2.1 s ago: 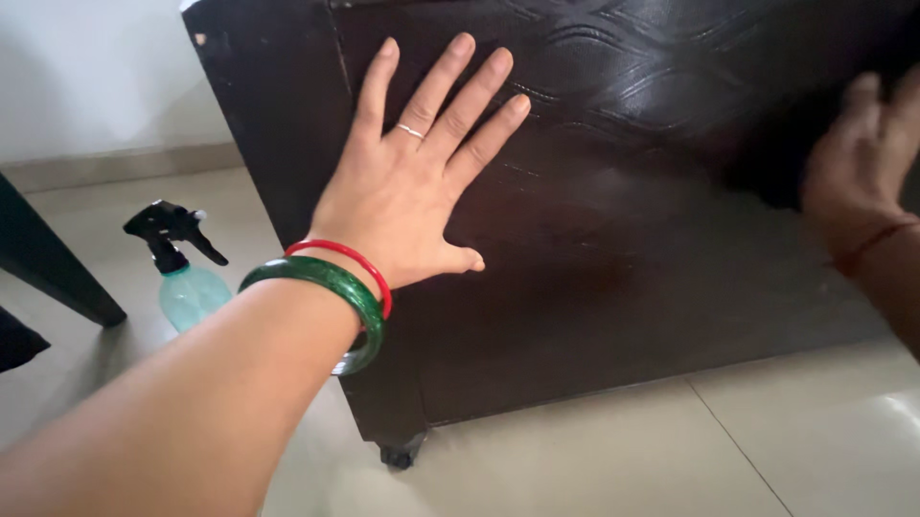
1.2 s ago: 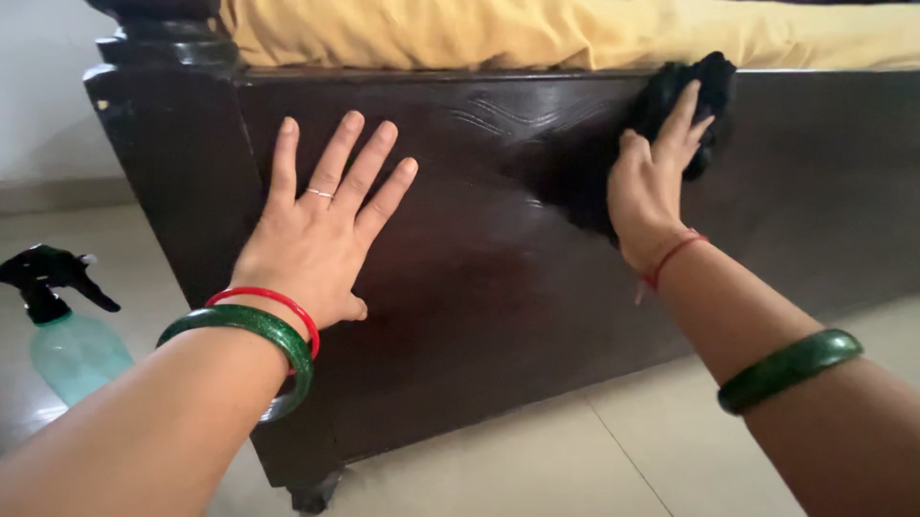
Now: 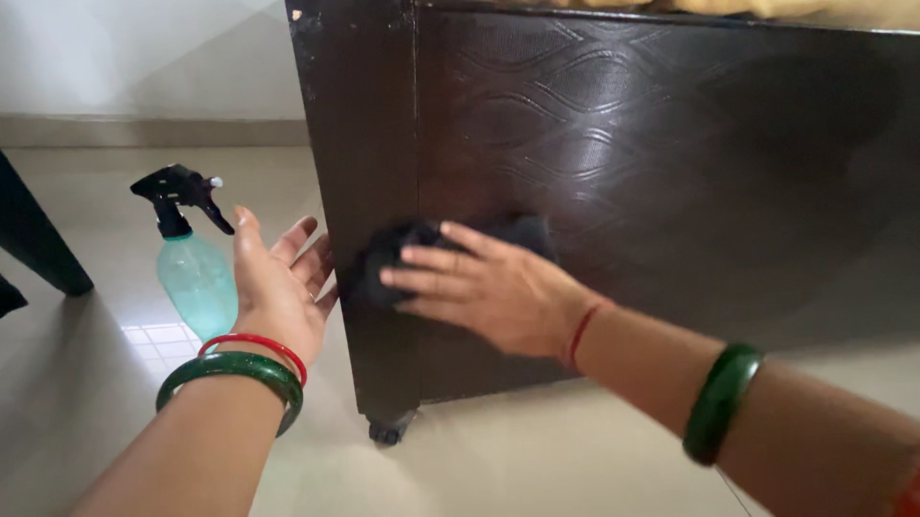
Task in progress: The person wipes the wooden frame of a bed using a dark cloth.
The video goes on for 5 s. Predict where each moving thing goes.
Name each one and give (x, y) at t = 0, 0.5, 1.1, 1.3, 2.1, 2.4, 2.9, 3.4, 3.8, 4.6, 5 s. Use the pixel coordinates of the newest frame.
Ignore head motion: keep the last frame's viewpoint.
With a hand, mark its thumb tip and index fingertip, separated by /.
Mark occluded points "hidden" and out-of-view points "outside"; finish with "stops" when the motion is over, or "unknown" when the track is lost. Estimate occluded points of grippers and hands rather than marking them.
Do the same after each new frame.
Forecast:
dark cleaning cloth: (448, 258) (382, 140) (409, 272) (370, 226) (505, 344) (488, 171) (506, 307) outside (541, 34) (595, 33) (606, 39)
left hand: (236, 211)/(314, 217) (228, 235)/(308, 249) (255, 260)/(325, 281) (260, 276)/(325, 295) (303, 332)/(337, 356) (309, 303)/(331, 324) (322, 284)/(332, 304) (400, 179)/(396, 112) (465, 167)/(450, 7) (493, 105)/outside (501, 94)/(460, 4)
right hand: (465, 314)/(400, 296) (372, 243)/(317, 164) (413, 329)/(358, 309) (383, 290)/(316, 261) (528, 382)/(483, 384) (501, 228)/(438, 185) (505, 336)/(457, 317) (559, 58)/outside (518, 116)/outside (590, 87)/outside (618, 111)/(579, 22)

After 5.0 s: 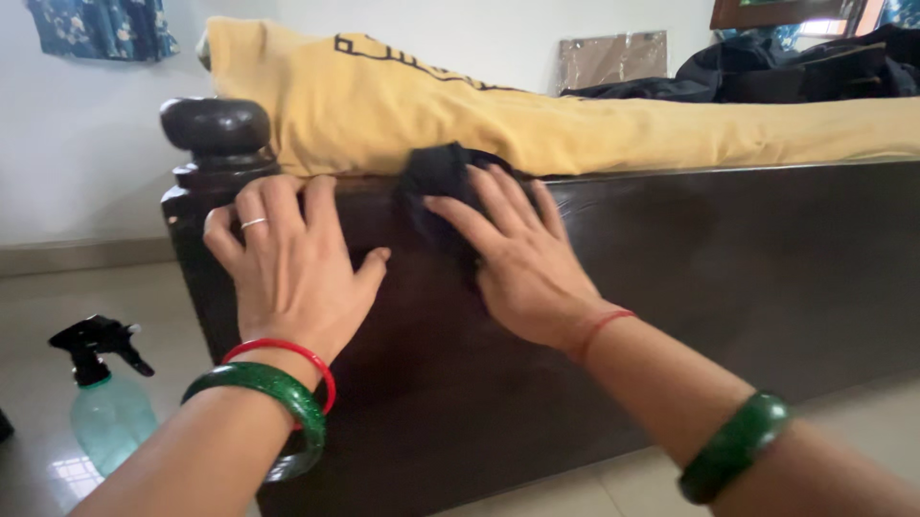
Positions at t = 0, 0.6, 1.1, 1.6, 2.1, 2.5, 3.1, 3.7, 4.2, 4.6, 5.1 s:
dark cleaning cloth: (463, 208) (578, 203) (655, 280) (523, 355) (627, 263) (541, 244) (289, 141) (120, 112) (97, 113) (169, 122) (132, 132)
left hand: (380, 257)/(325, 189) (534, 260)/(534, 159) (540, 261)/(512, 167) (557, 219)/(518, 158) (580, 235)/(533, 171) (551, 250)/(521, 185) (229, 154)/(101, 60) (232, 224)/(182, 164) (213, 216)/(190, 167) (219, 215)/(173, 178) (211, 226)/(173, 175)
right hand: (488, 264)/(435, 198) (564, 261)/(563, 190) (636, 257)/(687, 242) (500, 432)/(462, 365) (607, 243)/(668, 209) (522, 348)/(496, 274) (351, 140)/(274, 104) (69, 114)/(95, 29) (95, 145)/(41, 86) (80, 107)/(112, 88) (61, 60)/(176, 54)

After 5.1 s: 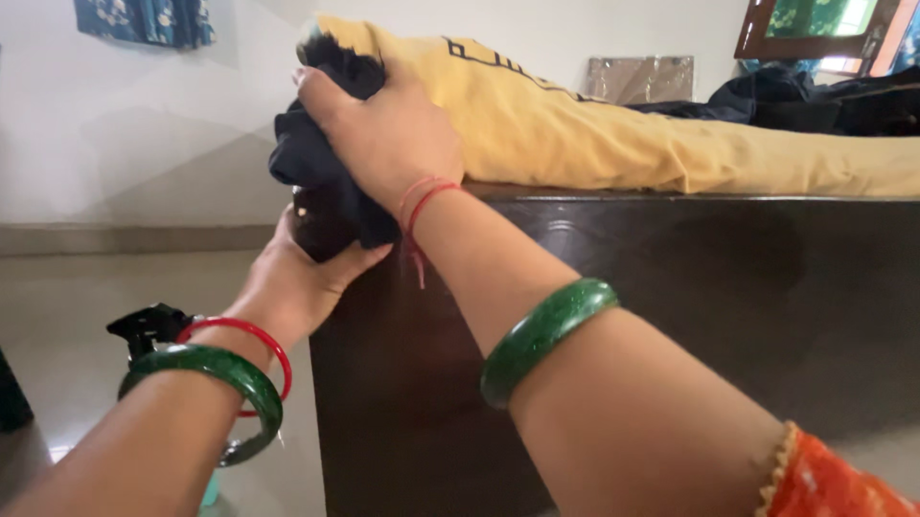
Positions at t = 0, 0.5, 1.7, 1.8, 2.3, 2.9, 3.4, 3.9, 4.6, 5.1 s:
dark cleaning cloth: (331, 151) (381, 169) (873, 277) (897, 288) outside (883, 298) (845, 298) (831, 293) (833, 292) (845, 291)
left hand: (386, 242)/(336, 191) (378, 267)/(307, 232) (668, 307)/(630, 274) (687, 301)/(651, 268) (753, 264)/(726, 231) (709, 246)/(697, 197) (754, 264)/(734, 198) (769, 227)/(740, 204) (750, 229)/(728, 205) (730, 298)/(735, 181)
right hand: (304, 86)/(370, 82) (395, 183)/(408, 103) (837, 257)/(800, 203) (860, 259)/(817, 204) outside (898, 272)/(852, 187) (850, 268)/(820, 201) (843, 268)/(821, 197) (843, 259)/(812, 195) (859, 270)/(831, 181)

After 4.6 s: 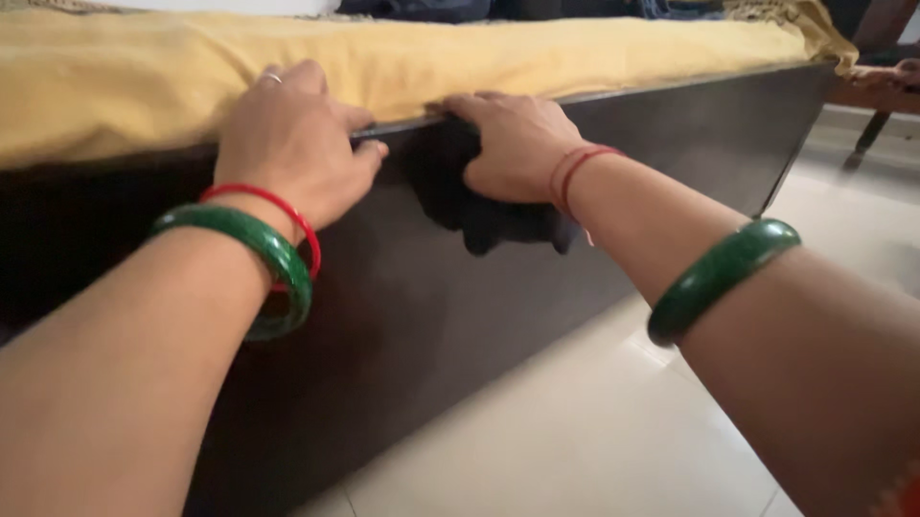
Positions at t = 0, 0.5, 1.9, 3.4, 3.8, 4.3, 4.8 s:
dark cleaning cloth: (482, 198) (483, 195) (497, 226) (486, 263) (452, 308) (551, 266) (418, 414)
left hand: (379, 147)/(360, 121) (385, 227)/(354, 91) (409, 223)/(377, 96) (426, 247)/(448, 187) (425, 286)/(439, 225) (431, 299)/(456, 235) (426, 292)/(451, 230)
right hand: (477, 164)/(449, 97) (485, 174)/(452, 79) (490, 184)/(466, 93) (442, 286)/(488, 249) (427, 340)/(418, 302) (566, 239)/(586, 243) (507, 349)/(500, 371)

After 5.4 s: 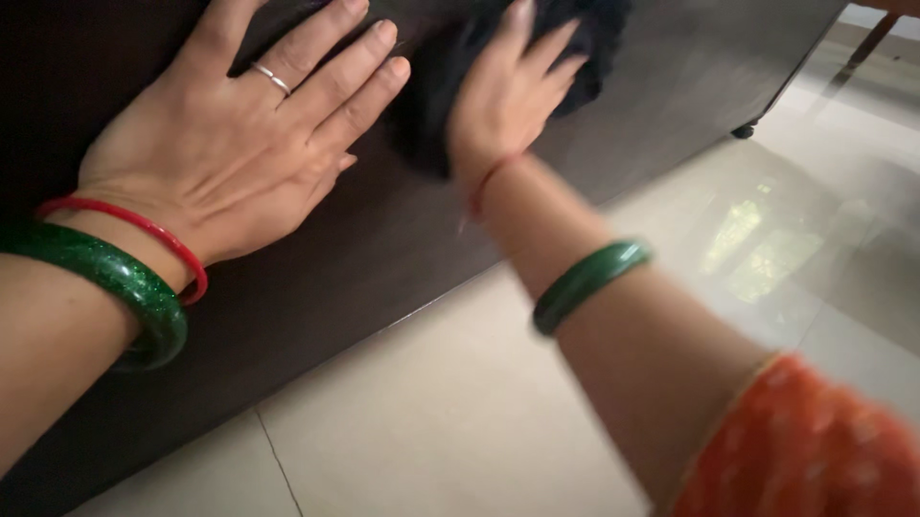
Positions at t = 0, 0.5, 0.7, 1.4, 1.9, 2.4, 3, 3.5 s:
dark cleaning cloth: (503, 72) (380, 239) (489, 87) (482, 186) (543, 67) (496, 179) outside outside
left hand: (344, 148)/(391, 51) (334, 142)/(377, 48) (335, 148)/(376, 58) (343, 149)/(391, 56) (349, 157)/(394, 66) (343, 141)/(400, 59) outside outside
right hand: (514, 1)/(568, 11) (443, 178)/(413, 219) outside/(541, 49) (535, 120)/(524, 155) (573, 16)/(608, 26) (520, 120)/(474, 124) (359, 9)/outside outside

